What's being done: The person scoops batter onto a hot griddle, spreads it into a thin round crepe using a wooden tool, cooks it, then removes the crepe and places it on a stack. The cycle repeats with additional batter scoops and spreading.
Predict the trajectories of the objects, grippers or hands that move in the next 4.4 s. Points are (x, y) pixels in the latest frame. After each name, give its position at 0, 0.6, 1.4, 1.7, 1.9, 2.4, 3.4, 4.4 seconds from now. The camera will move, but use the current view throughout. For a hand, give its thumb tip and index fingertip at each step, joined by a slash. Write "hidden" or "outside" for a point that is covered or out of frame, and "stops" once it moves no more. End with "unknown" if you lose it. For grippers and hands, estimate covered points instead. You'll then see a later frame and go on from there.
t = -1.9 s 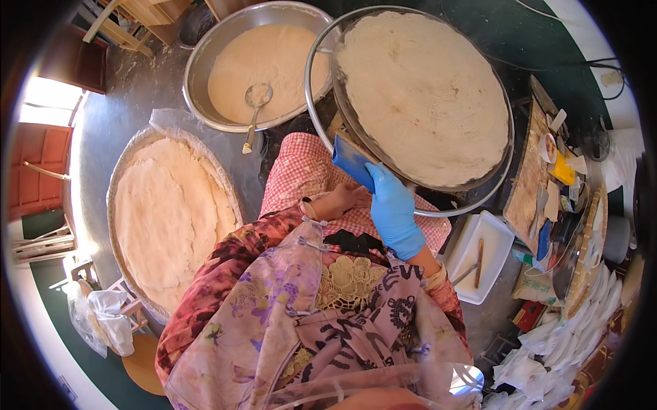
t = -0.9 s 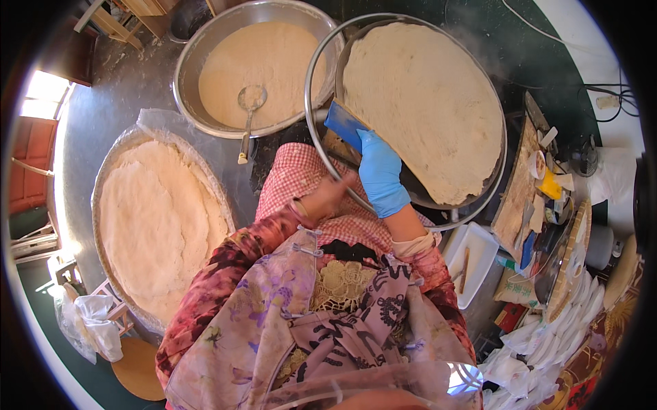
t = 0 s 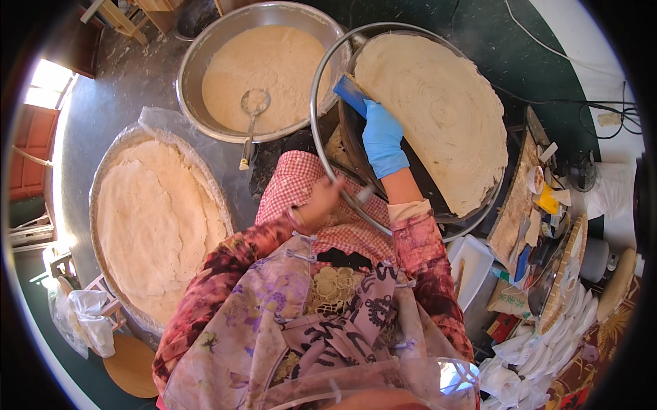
blue scraper: (351, 94) (359, 84) (408, 76) (427, 77) (444, 86) (433, 167) (471, 191) (448, 129)
cooked round crepe: (433, 115) (439, 110) (463, 112) (468, 113) (477, 111) (456, 105) (339, 84) (153, 280)
left hand: (343, 177)/(346, 185) (364, 211)/(366, 221) (343, 204)/(346, 211) (339, 202)/(341, 210) (337, 202)/(341, 209) (339, 188)/(337, 187) (306, 53)/(322, 35) (195, 297)/(198, 290)
right hand: (367, 107)/(369, 107) (376, 97)/(376, 97) (421, 91)/(422, 90) (435, 95)/(436, 93) (455, 92)/(458, 87) (439, 173)/(445, 159) (464, 209)/(470, 194) (454, 154)/(463, 140)

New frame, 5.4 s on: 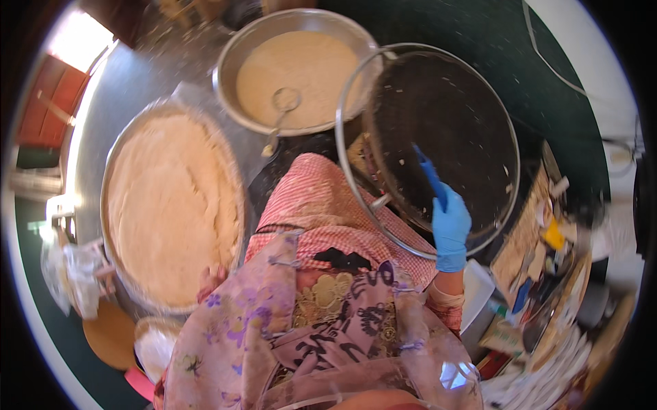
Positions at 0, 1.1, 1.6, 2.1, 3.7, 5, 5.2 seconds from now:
blue scraper: (430, 176) (531, 226) (516, 273) stops
metal ladle: (281, 114) (276, 110) (273, 111) (285, 69) (289, 83) (395, 78) (402, 60)
T-shaped wooden spreader with metal handle: (454, 305) (454, 305) (449, 308) (451, 305) hidden (526, 213) (510, 145)
left hand: (219, 272)/(219, 273) (252, 127)/(255, 133) (254, 145)/(250, 146) (269, 114)/(262, 115) (266, 111)/(276, 114) (341, 128)/(346, 108) (347, 115)/(352, 96)
right hand: (440, 199)/(444, 184) (530, 233)/(531, 236) (455, 310)/(453, 316) (431, 293)/(427, 298) (425, 305)/(419, 308) (490, 226)/(493, 220) (489, 170)/(495, 164)

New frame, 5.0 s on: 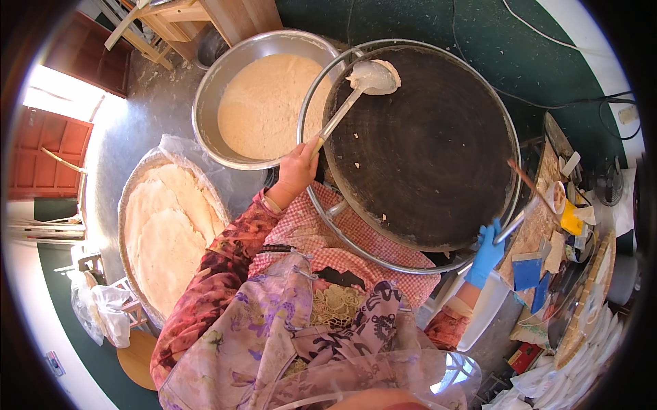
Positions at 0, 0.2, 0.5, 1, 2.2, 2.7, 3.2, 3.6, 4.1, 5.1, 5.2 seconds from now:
metal ladle: (355, 96) (354, 78) (345, 69) (258, 140) (255, 146) stops
T-shaped wooden spreader with metal handle: (530, 205) (496, 134) (438, 80) (390, 100) (379, 133) (373, 134) (369, 147) (371, 139) (371, 151) (377, 172) (381, 151)
left hand: (316, 156)/(316, 136) (317, 144)/(316, 125) (315, 133)/(325, 128) (251, 167)/(257, 169) (327, 185)/(328, 192) (316, 154)/(317, 162) (329, 192)/(330, 200) (315, 164)/(318, 173) (330, 192)/(330, 200) (325, 180)/(324, 189) (321, 169)/(322, 178)
right hand: (490, 227)/(494, 219) (476, 169)/(485, 160) (431, 105)/(442, 89) (409, 140)/(408, 114) (404, 183)/(400, 152) (402, 187)/(398, 155) (404, 202)/(401, 169) (403, 195)/(401, 162) (405, 206)/(402, 173) (414, 218)/(412, 185) (411, 197)/(409, 167)

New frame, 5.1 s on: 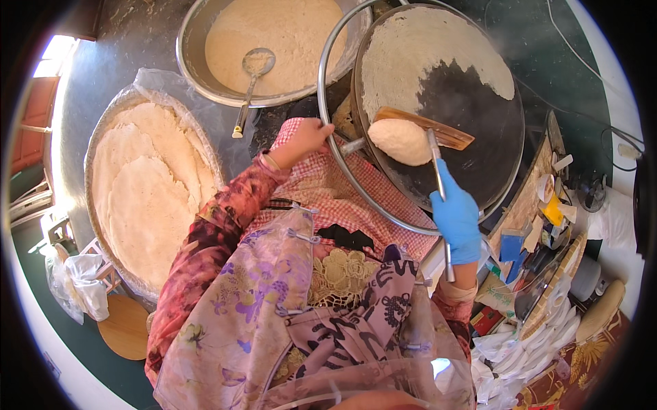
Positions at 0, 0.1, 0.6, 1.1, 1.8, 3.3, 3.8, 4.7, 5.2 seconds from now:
T-shaped wooden spreader with metal handle: (431, 138) (433, 114) (420, 97) (412, 97) (433, 133) (411, 95) (415, 91) (450, 73) (459, 67)
left hand: (332, 126)/(328, 134) (329, 113)/(327, 122) (343, 151)/(343, 159) (327, 104)/(328, 116) (333, 118)/(330, 127) (338, 142)/(338, 151) (322, 105)/(324, 115) (299, 101)/(302, 107) (304, 107)/(310, 115)
right hand: (438, 184)/(439, 151) (437, 163)/(439, 131) (428, 160)/(429, 126) (422, 159)/(422, 126) (439, 180)/(441, 147) (425, 154)/(425, 121) (428, 146)/(425, 114) (484, 112)/(476, 91) (475, 113)/(473, 91)

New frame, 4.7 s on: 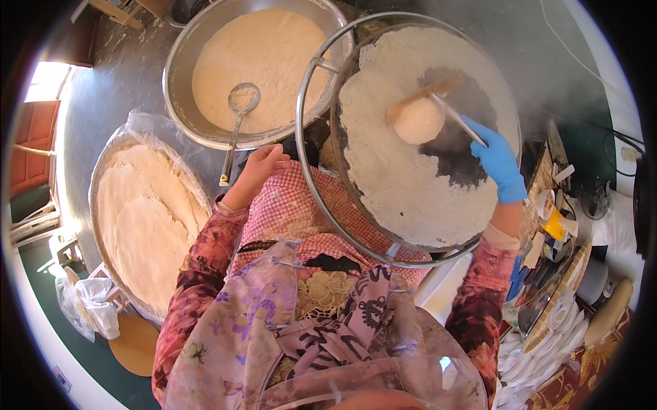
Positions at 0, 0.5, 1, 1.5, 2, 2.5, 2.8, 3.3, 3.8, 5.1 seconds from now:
T-shaped wooden spreader with metal handle: (434, 99) (443, 91) (440, 107) (442, 131) (443, 141) (449, 148) (429, 131) (434, 138) (430, 143) (436, 176)
left hand: (281, 142)/(286, 146) (287, 148)/(295, 153) (310, 175)/(317, 182) (308, 172)/(311, 177) (296, 144)/(301, 151) (304, 156)/(306, 165) (292, 135)/(296, 143) (313, 178)/(315, 183) (288, 152)/(295, 157) (320, 186)/(321, 192)
right hand: (472, 139)/(463, 116) (462, 141)/(460, 117) (452, 161)/(453, 138) (454, 184)/(455, 159) (461, 191)/(460, 166) (464, 192)/(464, 168) (454, 184)/(453, 159) (457, 190)/(456, 166) (456, 191)/(455, 171) (432, 231)/(441, 211)

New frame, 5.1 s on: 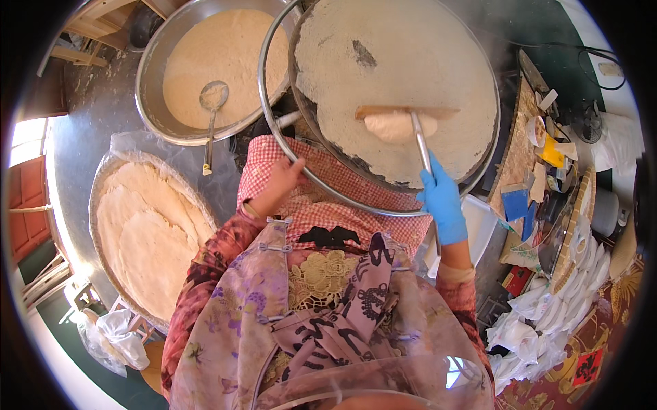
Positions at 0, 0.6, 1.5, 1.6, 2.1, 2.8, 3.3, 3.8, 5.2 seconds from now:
blue scraper: (514, 203) (514, 203) (514, 203) (514, 203) (514, 203) (514, 203) (514, 203) (514, 203) (429, 91)
T-shaped wooden spreader with metal handle: (413, 118) (427, 131) (361, 102) (366, 106) (408, 113) (451, 123) (445, 108) (398, 99) (376, 45)
round rotating griddle with metal ring: (390, 95) (391, 91) (384, 93) (386, 100) (411, 111) (394, 92) stops
left hand: (302, 156)/(305, 163) (314, 167)/(316, 172) (233, 123)/(251, 106) (230, 124)/(255, 96) (300, 100)/(315, 74) (304, 191)/(297, 152) (274, 183)/(273, 168) (387, 156)/(390, 156) (350, 82)/(359, 100)
right hand: (424, 173)/(428, 152) (454, 167)/(452, 156) (394, 157)/(392, 140) (388, 170)/(387, 153) (397, 184)/(401, 166) (427, 183)/(432, 169) (424, 175)/(441, 157) (465, 193)/(479, 185) (444, 112)/(449, 100)

